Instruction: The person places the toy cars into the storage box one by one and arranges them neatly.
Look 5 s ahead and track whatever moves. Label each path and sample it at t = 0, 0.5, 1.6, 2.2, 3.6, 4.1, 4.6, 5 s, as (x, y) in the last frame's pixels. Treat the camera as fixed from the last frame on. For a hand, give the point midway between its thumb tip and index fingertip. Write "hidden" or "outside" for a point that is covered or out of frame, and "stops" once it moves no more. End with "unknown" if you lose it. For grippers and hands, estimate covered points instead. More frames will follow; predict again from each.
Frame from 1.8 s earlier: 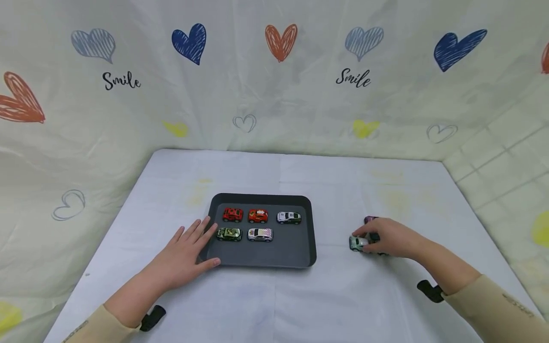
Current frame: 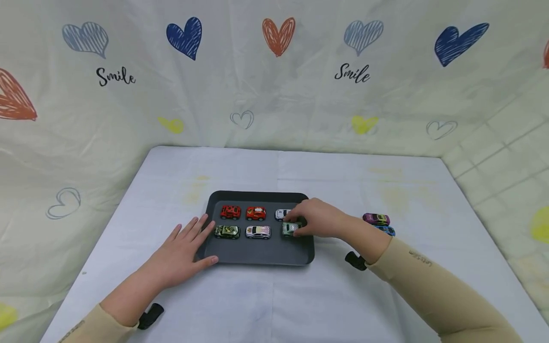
purple toy car: (376, 219) (376, 219) (376, 219) (376, 219) (374, 217) (370, 212) (340, 213) (298, 216)
right hand: (296, 230) (296, 234) (319, 216) (371, 217) (381, 219) (376, 214) (347, 213) (306, 217)

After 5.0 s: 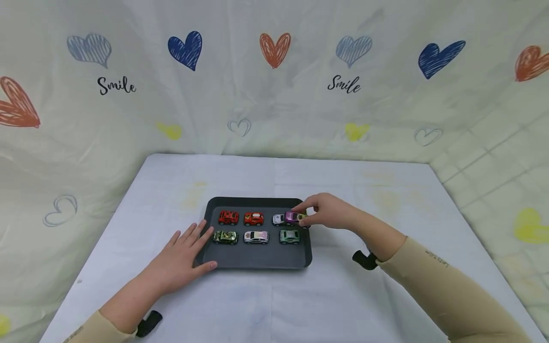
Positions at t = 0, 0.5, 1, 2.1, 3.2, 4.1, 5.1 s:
purple toy car: (296, 218) (260, 231) (236, 251) (227, 255) (219, 254) (224, 255) (224, 255)
right hand: (303, 220) (266, 232) (241, 252) (231, 257) (224, 256) (256, 221) (370, 226)

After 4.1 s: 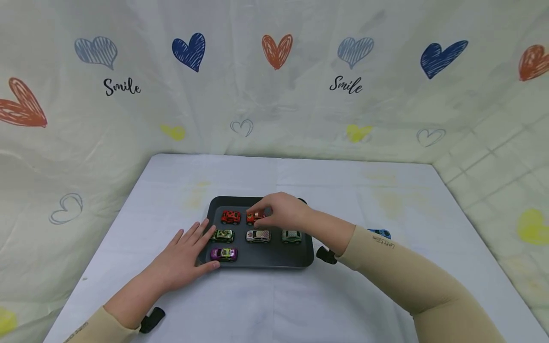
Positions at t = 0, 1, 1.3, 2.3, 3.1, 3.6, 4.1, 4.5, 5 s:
blue toy car: (379, 233) (379, 233) (379, 233) (375, 231) (346, 221) (299, 223) (276, 235) (268, 248) (265, 252)
right hand: (258, 221) (372, 227) (382, 230) (383, 233) (354, 223) (306, 224) (282, 237) (273, 249) (270, 253)

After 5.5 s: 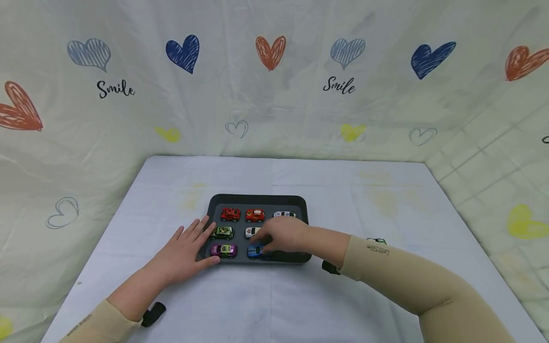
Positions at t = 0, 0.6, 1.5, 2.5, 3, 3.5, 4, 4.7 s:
white and green toy car: (376, 241) (376, 241) (376, 241) (371, 244) (367, 241) (344, 229) (308, 228) (292, 246)
right hand: (264, 250) (300, 226) (382, 241) (380, 247) (373, 242) (350, 231) (313, 230) (297, 247)

